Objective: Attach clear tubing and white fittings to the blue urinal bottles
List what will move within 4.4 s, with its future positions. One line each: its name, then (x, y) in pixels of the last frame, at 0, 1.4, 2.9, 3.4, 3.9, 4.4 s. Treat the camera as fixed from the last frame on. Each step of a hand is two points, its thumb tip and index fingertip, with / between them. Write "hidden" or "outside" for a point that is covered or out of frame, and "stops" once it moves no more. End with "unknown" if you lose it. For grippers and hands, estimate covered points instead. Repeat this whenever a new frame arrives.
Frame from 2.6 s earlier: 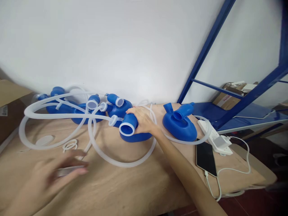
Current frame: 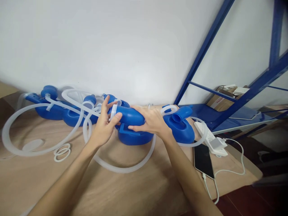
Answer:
translucent white cap: (113, 112) (122, 97) (120, 99) (121, 98) (123, 97) (118, 122)
left hand: (121, 113)/(113, 96) (124, 114)/(120, 107) (125, 115)/(122, 110) (122, 111)/(119, 112) (123, 111)/(121, 112) (129, 131)/(123, 112)
right hand: (129, 126)/(131, 105) (133, 116)/(140, 94) (130, 116)/(140, 96) (130, 116)/(140, 95) (132, 114)/(142, 93) (136, 122)/(137, 102)

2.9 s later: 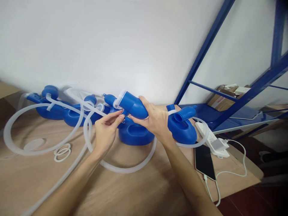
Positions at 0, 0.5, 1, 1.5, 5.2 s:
blue urinal bottle with tubing: (136, 127) (135, 127) (134, 126) (136, 129) (135, 114)
blue urinal bottle: (182, 127) (182, 127) (182, 127) (182, 127) (144, 136)
translucent white cap: (120, 100) (120, 99) (122, 97) (117, 122) (129, 108)
small white ring: (64, 148) (64, 148) (64, 148) (64, 148) (39, 154)
left hand: (125, 115)/(121, 111) (122, 111)/(118, 113) (123, 111)/(120, 112) (128, 131)/(122, 113) (46, 145)/(50, 147)
right hand: (129, 116)/(139, 96) (129, 116)/(140, 95) (131, 114)/(141, 94) (136, 122)/(137, 102) (151, 135)/(154, 122)

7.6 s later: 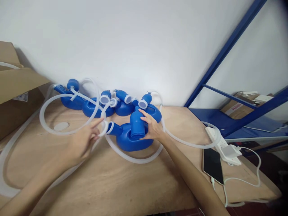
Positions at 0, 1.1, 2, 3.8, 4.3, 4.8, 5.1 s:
blue urinal bottle: (134, 135) (140, 135) (138, 135) (137, 132) (138, 134) stops
translucent white cap: (61, 126) (61, 126) (61, 126) (65, 122) (123, 129) (132, 125) (134, 125)
small white ring: (110, 128) hidden (112, 126) (114, 123) stops
large white ring: (102, 128) (140, 122) (134, 124) (142, 132) (136, 130) (133, 125) (135, 125)
left hand: (97, 134)/(98, 135) (140, 131)/(141, 127) (142, 130)/(144, 112) (75, 117)/(69, 122) (128, 137)/(130, 124) (138, 129)/(135, 113) (140, 128)/(135, 115)
right hand: (136, 139)/(137, 116) (139, 136)/(142, 115) (137, 135)/(139, 119) (140, 133)/(139, 114) (136, 134)/(140, 108) stops

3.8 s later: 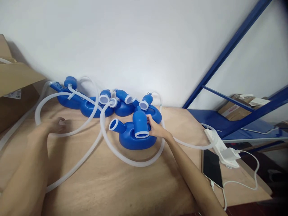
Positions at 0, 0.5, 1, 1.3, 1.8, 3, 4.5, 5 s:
blue urinal bottle: (137, 134) (138, 136) (139, 136) (138, 137) (138, 137) (136, 140) (138, 132) (138, 132)
translucent white cap: (62, 123) (125, 134) (133, 129) (135, 129) (131, 123) (124, 124) (134, 107) (133, 107)
large white ring: (142, 134) (137, 132) (133, 127) (135, 127) (132, 122) (126, 124) (134, 108) (133, 108)
left hand: (72, 117)/(65, 122) (130, 141)/(131, 127) (139, 132)/(136, 115) (141, 130)/(136, 117) (135, 121)/(130, 117) (125, 106)/(130, 110) (133, 120)/(131, 119) (135, 121)/(131, 119)
right hand: (140, 135)/(140, 115) (136, 136)/(141, 110) (134, 136)/(141, 109) (135, 137)/(142, 109) (135, 135)/(143, 110) (133, 131)/(138, 114) (140, 117)/(147, 108) (139, 118)/(147, 108)

